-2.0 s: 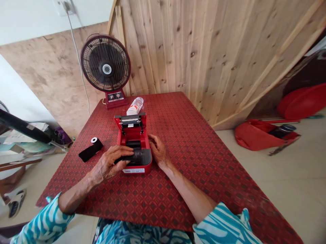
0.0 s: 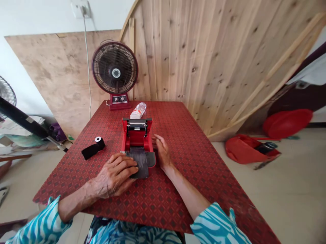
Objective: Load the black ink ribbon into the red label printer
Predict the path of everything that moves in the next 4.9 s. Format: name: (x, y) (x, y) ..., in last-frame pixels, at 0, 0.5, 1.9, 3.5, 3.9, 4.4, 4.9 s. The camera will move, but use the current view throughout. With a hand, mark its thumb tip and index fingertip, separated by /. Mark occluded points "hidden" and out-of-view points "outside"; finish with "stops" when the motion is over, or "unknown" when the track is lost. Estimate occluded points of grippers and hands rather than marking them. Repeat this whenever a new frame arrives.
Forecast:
red label printer: (138, 148) (140, 150) (139, 155) stops
black ink ribbon roll: (138, 159) (140, 160) (140, 158) (140, 158) (139, 145) (142, 145) (111, 120)
left hand: (132, 178)/(139, 172) (132, 178)/(140, 172) (124, 144)/(125, 134) (126, 151)/(128, 138) (135, 149)/(141, 145) (137, 149)/(142, 145) (112, 123)/(112, 115)
right hand: (157, 138)/(153, 135) (155, 126)/(145, 131) (152, 141)/(151, 134) stops

